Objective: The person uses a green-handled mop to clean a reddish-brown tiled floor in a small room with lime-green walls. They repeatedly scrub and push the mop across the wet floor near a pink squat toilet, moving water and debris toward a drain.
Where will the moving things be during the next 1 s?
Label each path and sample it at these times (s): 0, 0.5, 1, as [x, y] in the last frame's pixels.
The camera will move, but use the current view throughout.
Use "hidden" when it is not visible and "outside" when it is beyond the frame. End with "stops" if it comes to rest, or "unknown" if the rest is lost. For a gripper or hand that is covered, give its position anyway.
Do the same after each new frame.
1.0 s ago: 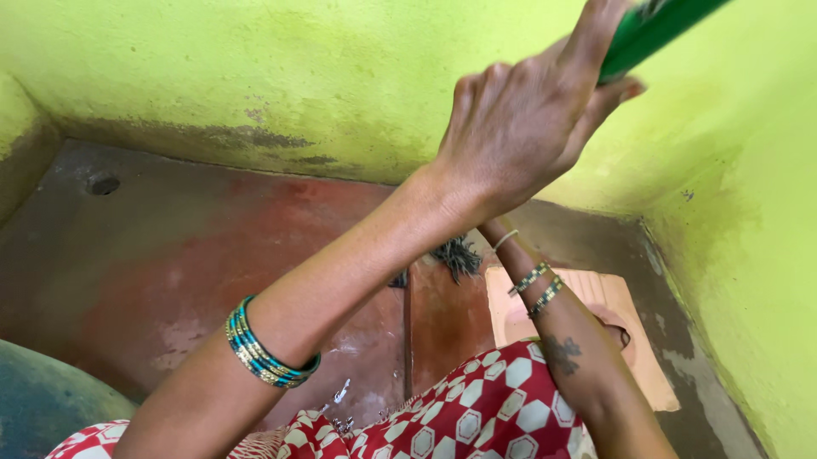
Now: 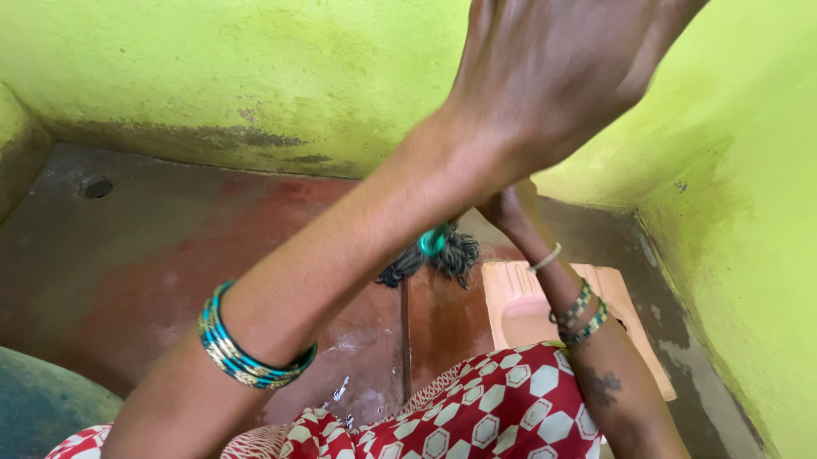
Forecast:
green-handled string mop: [434, 245] [462, 238] [441, 244]

